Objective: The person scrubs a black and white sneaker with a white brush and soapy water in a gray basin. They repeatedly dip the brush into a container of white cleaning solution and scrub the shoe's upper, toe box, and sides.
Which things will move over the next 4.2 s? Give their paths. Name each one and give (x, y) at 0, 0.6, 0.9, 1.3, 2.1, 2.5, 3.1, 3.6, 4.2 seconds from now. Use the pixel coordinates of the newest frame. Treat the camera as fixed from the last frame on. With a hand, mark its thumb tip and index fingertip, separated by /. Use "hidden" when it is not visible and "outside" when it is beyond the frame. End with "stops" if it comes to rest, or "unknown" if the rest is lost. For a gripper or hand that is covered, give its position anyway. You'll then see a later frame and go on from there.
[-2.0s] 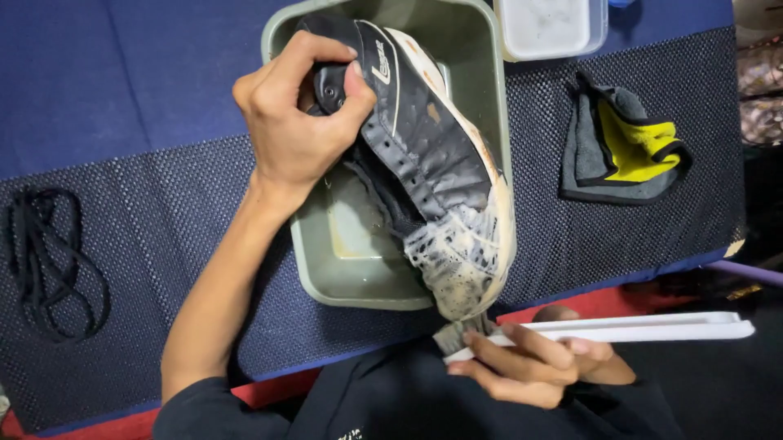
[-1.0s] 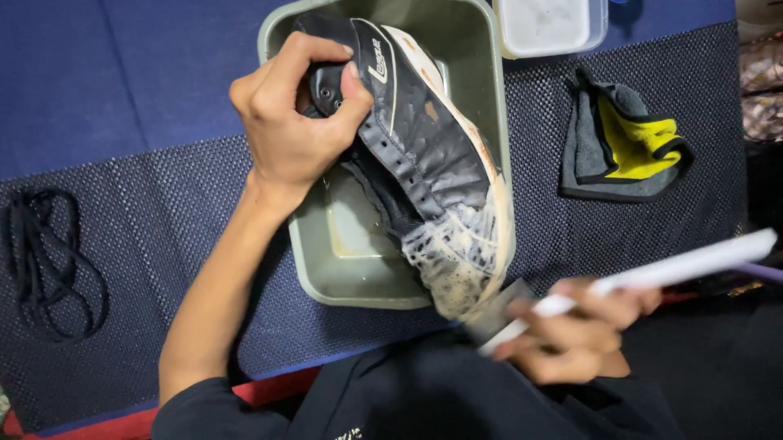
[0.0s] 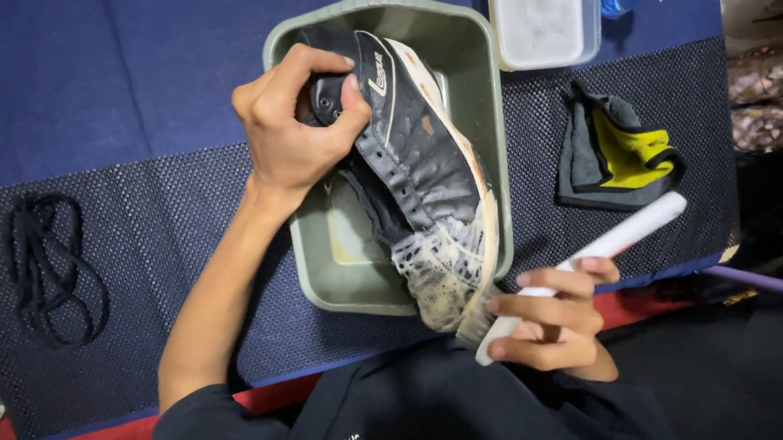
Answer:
white scrub brush: (573, 269) (571, 197) (564, 203) (565, 190) (571, 168) (566, 162) (567, 171) (571, 180) (560, 168)
left hand: (349, 84)/(343, 73) (351, 79)/(345, 63) (351, 82)/(346, 61) (349, 92)/(352, 44) (360, 90)/(354, 50) (361, 88)/(356, 47) (363, 84)/(360, 43) (360, 84)/(358, 45) (344, 94)/(345, 55)
right hand: (528, 300)/(512, 320) (540, 244)/(519, 245) (529, 274)/(506, 265) (526, 231)/(502, 230) (523, 206)/(488, 204) (508, 207)/(477, 201) (492, 203)/(468, 190) (506, 212)/(483, 202) (519, 212)/(509, 208)

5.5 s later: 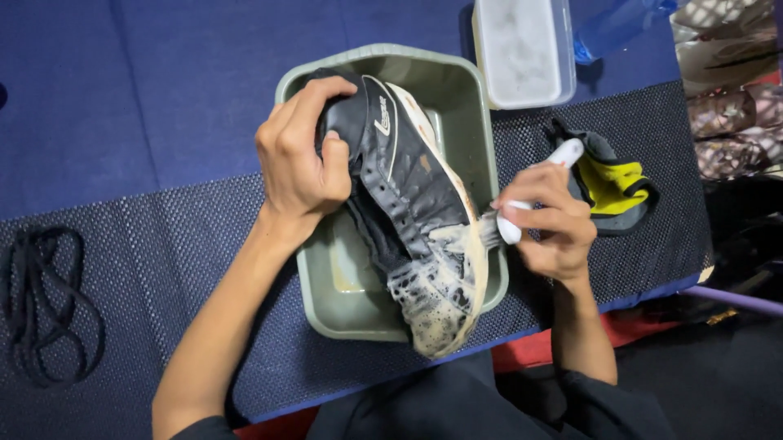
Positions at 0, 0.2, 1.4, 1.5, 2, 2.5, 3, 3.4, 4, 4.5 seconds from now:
white scrub brush: (536, 191) (546, 209) (536, 227) (539, 247) (543, 259) (546, 247) (605, 73) (579, 83) (553, 64) (544, 65)
left hand: (337, 140)/(349, 92) (335, 140)/(348, 91) (348, 131)/(340, 88) (349, 131)/(339, 91) (355, 126)/(346, 92) (351, 128)/(342, 91) stops
right hand: (521, 250)/(507, 239) (505, 242)/(502, 248) (502, 297)/(472, 281) (500, 307)/(467, 308) (496, 332)/(473, 339) (489, 294)/(503, 308) (520, 88)/(551, 48) (549, 85)/(559, 56) (523, 65)/(533, 69) (522, 69)/(530, 70)

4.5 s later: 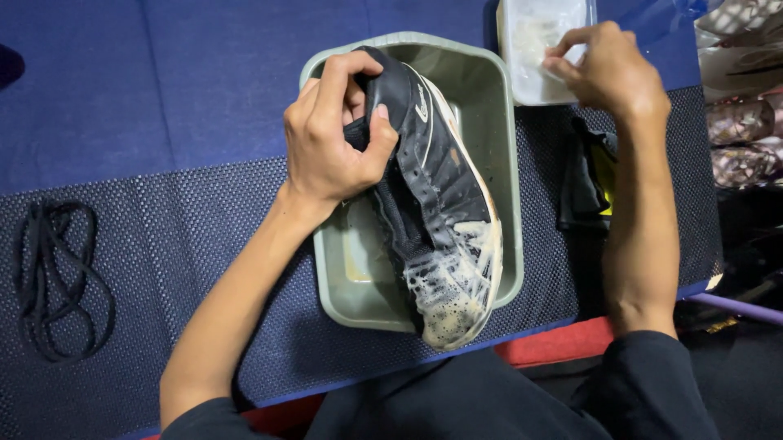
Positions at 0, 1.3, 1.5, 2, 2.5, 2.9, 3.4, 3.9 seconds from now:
white scrub brush: (571, 61) (608, 49) (703, 30) (719, 44) (645, 66) (597, 166) (558, 216) (564, 224)
left hand: (382, 116)/(376, 77) (384, 115)/(377, 75) (383, 114)/(377, 74) (383, 113)/(377, 76) (391, 107)/(387, 82) (414, 115)/(408, 91) stops
right hand: (548, 64)/(556, 66) (617, 51)/(612, 26) (712, 12)/(699, 31) (713, 47)/(715, 27) (643, 75)/(637, 67) (606, 179)/(577, 143) (540, 262)/(502, 248) (512, 279)/(492, 266)

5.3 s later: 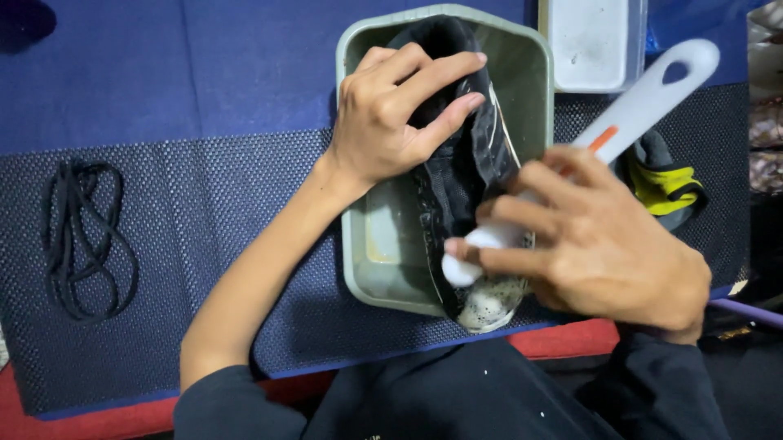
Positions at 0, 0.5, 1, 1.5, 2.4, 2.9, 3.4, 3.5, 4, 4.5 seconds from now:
black and white sneaker: (467, 175) (466, 177) (468, 176) (473, 169) (473, 166) (474, 166) (482, 158) (478, 160) (475, 160) (482, 171)
white scrub brush: (577, 165) (600, 186) (612, 275) (616, 310) (623, 302) (620, 311) (617, 314) (662, 284) (663, 291) (672, 303)
left hand: (479, 96)/(477, 61) (477, 99)/(476, 65) (469, 94)/(469, 68) (447, 79)/(455, 65) (470, 72)/(497, 19) (496, 77)/(503, 43) (421, 167)/(498, 128) (412, 155)/(491, 128) (410, 143)/(412, 114) (424, 152)/(417, 143)
right hand: (481, 263)/(453, 268) (500, 271)/(464, 266) (565, 359)/(526, 328) (560, 325)/(545, 349) (555, 316)/(544, 326) (547, 311)/(561, 312) (540, 309)/(549, 327) (602, 275)/(577, 299) (606, 339)/(661, 316) (587, 363)/(595, 345)

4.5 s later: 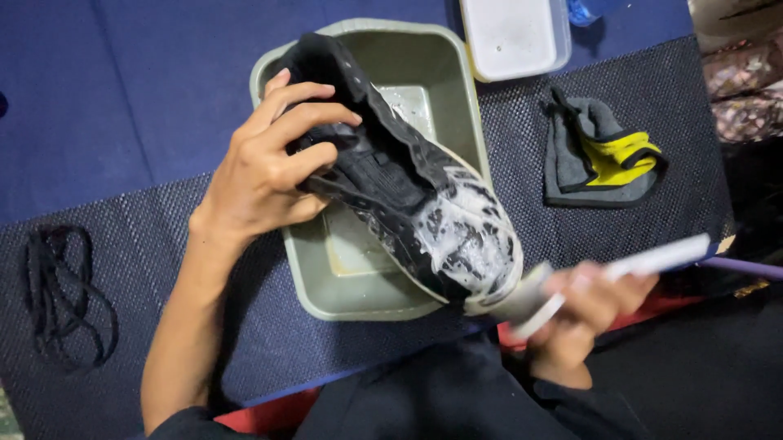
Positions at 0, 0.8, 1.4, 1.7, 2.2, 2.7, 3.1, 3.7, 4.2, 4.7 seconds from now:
black and white sneaker: (398, 177) (392, 203) (384, 207) (379, 212) (375, 216) (369, 221) (352, 217) (369, 187) (368, 178) (363, 177)
white scrub brush: (604, 279) (548, 304) (538, 260) (526, 294) (518, 249) (511, 236) (496, 236) (481, 280) (488, 260) (507, 231)
left hand: (338, 168)/(325, 162) (326, 214)/(305, 206) (330, 206)/(307, 204) (329, 208)/(307, 202) (336, 204)/(316, 194) (302, 200)/(299, 189) (321, 131)/(300, 135) (355, 96)/(343, 95) (361, 93)/(343, 98) (367, 96)/(335, 88)
right hand: (528, 352)/(539, 332) (543, 276)/(536, 299) (527, 337)/(518, 336) (513, 333)/(501, 322) (487, 313)/(482, 308) (486, 277)/(484, 283) (457, 288)/(452, 273) (438, 316)/(421, 313) (414, 304)/(410, 299) (425, 286)/(427, 258)

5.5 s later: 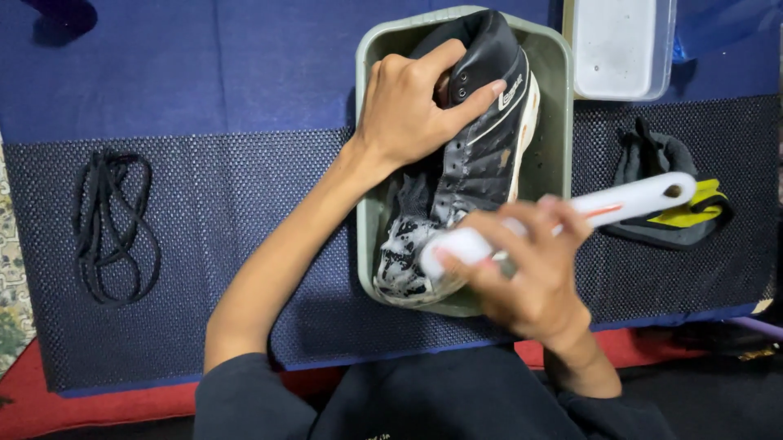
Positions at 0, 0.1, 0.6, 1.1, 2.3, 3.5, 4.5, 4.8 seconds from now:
white scrub brush: (554, 222) (575, 206) (590, 236) (579, 253) (579, 253) (586, 215) (570, 180) (585, 166)
right hand: (473, 252)/(457, 245) (474, 252)/(453, 245) (505, 280)/(493, 282) (517, 285)/(480, 293) (491, 287)/(498, 289) (478, 270)/(500, 268) (459, 230)/(432, 227) (460, 232)/(481, 227)

